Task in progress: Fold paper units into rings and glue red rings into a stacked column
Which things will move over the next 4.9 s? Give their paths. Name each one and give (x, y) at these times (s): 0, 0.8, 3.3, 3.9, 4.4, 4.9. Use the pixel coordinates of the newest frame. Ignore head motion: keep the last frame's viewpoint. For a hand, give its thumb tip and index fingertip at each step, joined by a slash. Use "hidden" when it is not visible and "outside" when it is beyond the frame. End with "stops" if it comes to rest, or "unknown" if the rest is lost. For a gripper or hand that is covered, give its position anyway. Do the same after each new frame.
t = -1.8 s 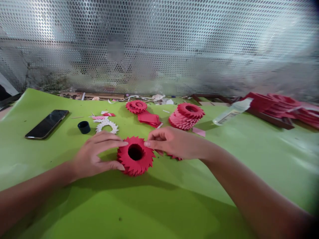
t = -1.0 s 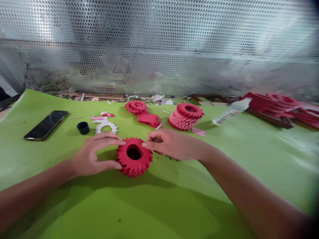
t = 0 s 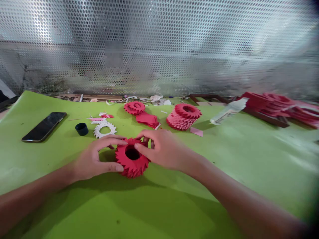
clear glue bottle with white label: (230, 111) (230, 111) (247, 100) (154, 128) (154, 130) (154, 132)
left hand: (125, 166)/(127, 144) (126, 173)/(128, 160) (127, 188)/(142, 161) (109, 133)/(119, 135) (112, 135)/(119, 140) (112, 136)/(120, 140)

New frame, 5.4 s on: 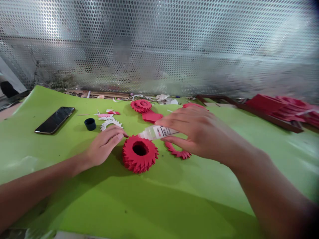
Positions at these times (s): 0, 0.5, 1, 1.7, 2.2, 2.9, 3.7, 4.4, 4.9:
clear glue bottle with white label: (161, 131) (161, 132) (162, 133) (167, 133) (172, 137) (177, 140) (179, 146) (176, 149) (169, 151)
left hand: (120, 133)/(127, 137) (129, 152)/(132, 132) (131, 157)/(136, 138) (129, 155)/(134, 138) (130, 156)/(135, 138) stops
right hand: (163, 134)/(158, 128) (165, 133)/(158, 128) (167, 134)/(160, 130) (172, 134)/(163, 131) (176, 136)/(166, 135) (180, 136)/(174, 140) (181, 143)/(175, 145) (178, 147)/(171, 148) (175, 148)/(170, 151)

